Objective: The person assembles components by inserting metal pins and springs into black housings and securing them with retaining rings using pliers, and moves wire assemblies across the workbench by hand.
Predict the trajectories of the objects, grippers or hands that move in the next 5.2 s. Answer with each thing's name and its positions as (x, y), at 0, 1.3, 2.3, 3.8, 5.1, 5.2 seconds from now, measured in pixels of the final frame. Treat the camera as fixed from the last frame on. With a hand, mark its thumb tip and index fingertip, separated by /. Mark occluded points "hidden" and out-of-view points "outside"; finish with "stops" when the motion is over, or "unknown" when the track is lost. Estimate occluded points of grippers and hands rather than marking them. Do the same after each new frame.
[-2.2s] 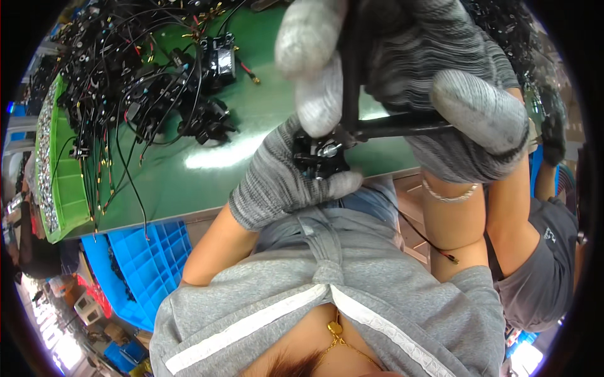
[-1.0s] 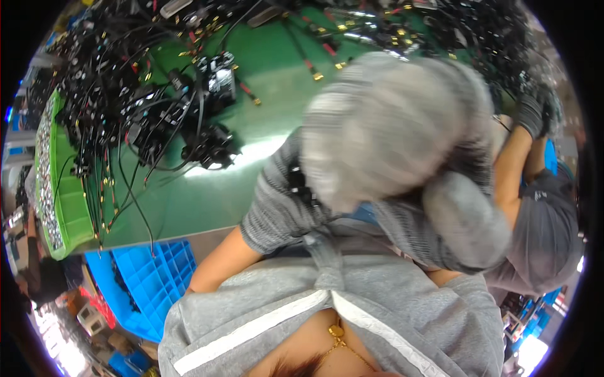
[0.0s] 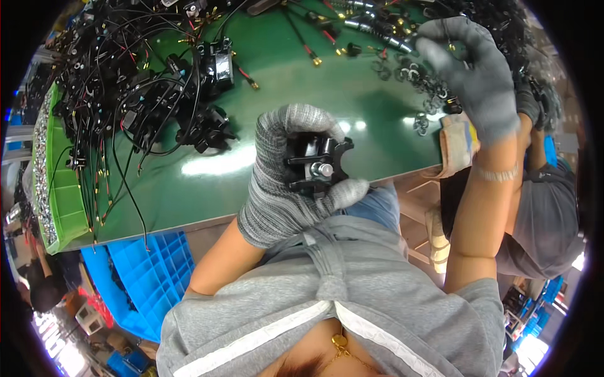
black-handled snap ring pliers: hidden (417, 151) (464, 134) (490, 155) hidden hidden
black housing with wire: (318, 165) (330, 174) (317, 167) hidden hidden hidden
black housing with wire: (208, 130) (208, 130) (208, 130) (167, 150) (315, 141) (327, 140)
left hand: (362, 202)/(320, 124) (367, 197)/(337, 147) (353, 190)/(318, 137) (162, 157)/(156, 116) (338, 167)/(320, 95) (343, 167)/(329, 95)
right hand: (420, 54)/(423, 39) (533, 119)/(528, 50) (528, 149)/(535, 74) (522, 138)/(523, 103) (416, 34)/(416, 24) (433, 41)/(434, 22)

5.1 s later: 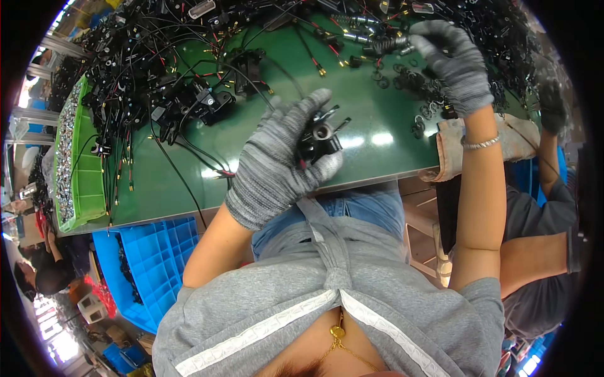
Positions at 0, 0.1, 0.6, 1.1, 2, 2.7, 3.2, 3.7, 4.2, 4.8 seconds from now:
black-handled snap ring pliers: hidden hidden hidden (471, 108) (446, 134) (438, 130) (433, 129) (432, 128) (445, 101) (391, 71)
black housing with wire: (319, 138) (330, 137) (334, 140) (316, 130) (327, 129) (324, 132) (321, 134) (320, 136) (319, 136) (315, 137)
silver pin with spring: (404, 43) (409, 42) (349, 131) (297, 109) hidden hidden hidden hidden hidden hidden
small black retaining ring: hidden hidden hidden hidden (414, 133) (414, 133) (414, 133) (407, 137) (404, 107) (357, 109)
left hand: (339, 162)/(324, 98) (343, 162)/(332, 98) (354, 162)/(345, 98) (323, 145)/(319, 97) (328, 132)/(335, 119) (326, 133)/(328, 114) (324, 136)/(322, 115) (320, 135)/(318, 112) (323, 129)/(324, 110) (322, 124)/(327, 110)
right hand: (416, 45)/(415, 35) (426, 49)/(426, 31) (374, 136)/(361, 113) (502, 105)/(531, 55) (479, 133)/(492, 67) (462, 122)/(484, 65) (459, 112)/(481, 58) (458, 110)/(481, 59) (491, 74)/(504, 19) (416, 24)/outside

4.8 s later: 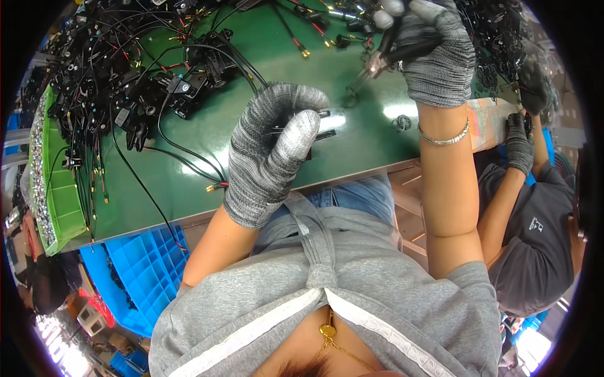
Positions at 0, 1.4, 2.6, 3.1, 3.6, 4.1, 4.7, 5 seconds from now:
black-handled snap ring pliers: (390, 54) (297, 120) (302, 97) (359, 90) (429, 90) (382, 119) (358, 135) (348, 137)
left hand: (311, 117)/(314, 99) (266, 90)/(309, 82) (266, 94)/(305, 83) (288, 113)/(306, 95) (280, 101)/(298, 96) (292, 118)/(298, 92) (280, 111)/(307, 88) (273, 106)/(305, 87)

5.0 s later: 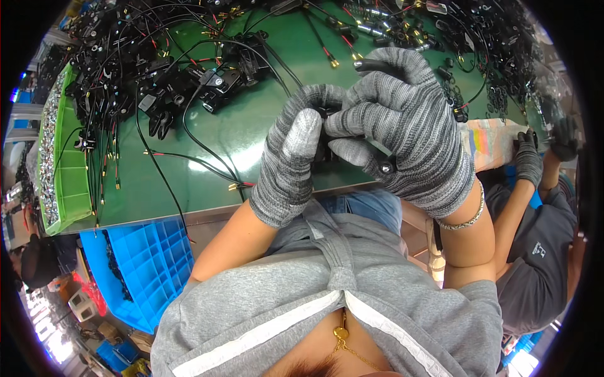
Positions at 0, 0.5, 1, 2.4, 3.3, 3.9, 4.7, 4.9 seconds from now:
black-handled snap ring pliers: (374, 143) (374, 141) (433, 103) (402, 110) (382, 109) (442, 115) (407, 127) (400, 120)
black housing with wire: (324, 141) (326, 141) (335, 133) (333, 137) stops
left hand: (309, 108)/(335, 94) (311, 108)/(334, 96) (317, 110)/(338, 98) (323, 118)/(338, 114) (321, 106)/(336, 103) (326, 129)/(332, 98) stops

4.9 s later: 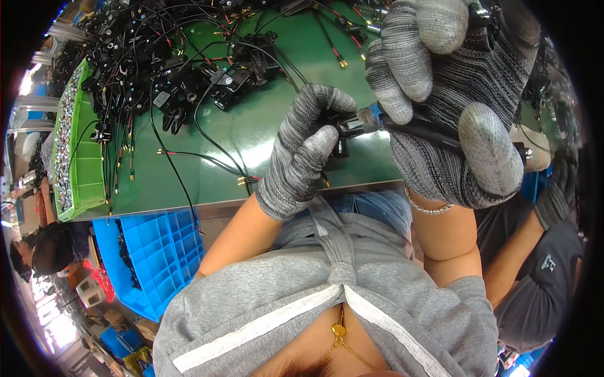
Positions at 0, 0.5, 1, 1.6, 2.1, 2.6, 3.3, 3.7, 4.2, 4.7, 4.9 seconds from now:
black-handled snap ring pliers: (394, 121) hidden hidden (451, 123) (441, 128) (449, 129) hidden hidden (397, 70) (424, 102) (444, 97)
black housing with wire: (337, 137) (342, 137) (342, 142) (287, 151) hidden hidden hidden hidden hidden hidden hidden
black housing with wire: (261, 57) (261, 57) (261, 57) (261, 57) (261, 57) (265, 72) (290, 81) (292, 102) (333, 130) (331, 133) (323, 133)
silver pin with spring: hidden hidden hidden hidden hidden hidden hidden hidden (392, 58) (344, 116) (330, 119)
left hand: (331, 130)/(339, 99) (338, 134)/(345, 98) (345, 137)/(352, 109) (288, 166)/(276, 115) unknown

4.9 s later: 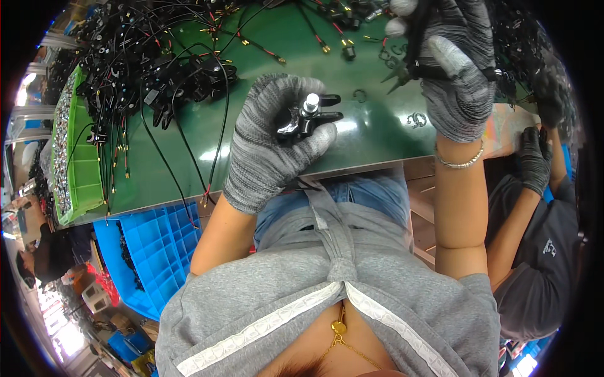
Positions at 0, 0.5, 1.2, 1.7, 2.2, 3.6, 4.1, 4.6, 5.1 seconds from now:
black-handled snap ring pliers: (418, 66) (380, 72) (382, 83) (381, 84) (375, 86) (403, 61) (369, 79) (357, 80) (333, 75)
black housing with wire: (304, 118) (303, 128) (303, 128) (296, 127) (295, 126) (311, 119) (310, 121) (309, 123) (314, 128)
silver pin with spring: (311, 103) (313, 118) hidden hidden hidden (327, 115) stops
small black retaining ring: (360, 96) (360, 96) (360, 107) (359, 109) (358, 111) (360, 83) (319, 114) hidden hidden
left hand: (331, 140)/(316, 92) (329, 149)/(316, 94) (296, 115)/(306, 103) (297, 113)/(291, 88) (293, 113)/(286, 87) (343, 152)/(312, 89) (349, 142)/(319, 95) (352, 141)/(321, 99) (353, 143)/(323, 103)
right hand: (449, 50)/outside (392, 56)/outside (389, 46)/outside (496, 56)/outside (422, 71)/(374, 10) (503, 40)/outside (527, 54)/outside (520, 53)/outside (483, 13)/outside

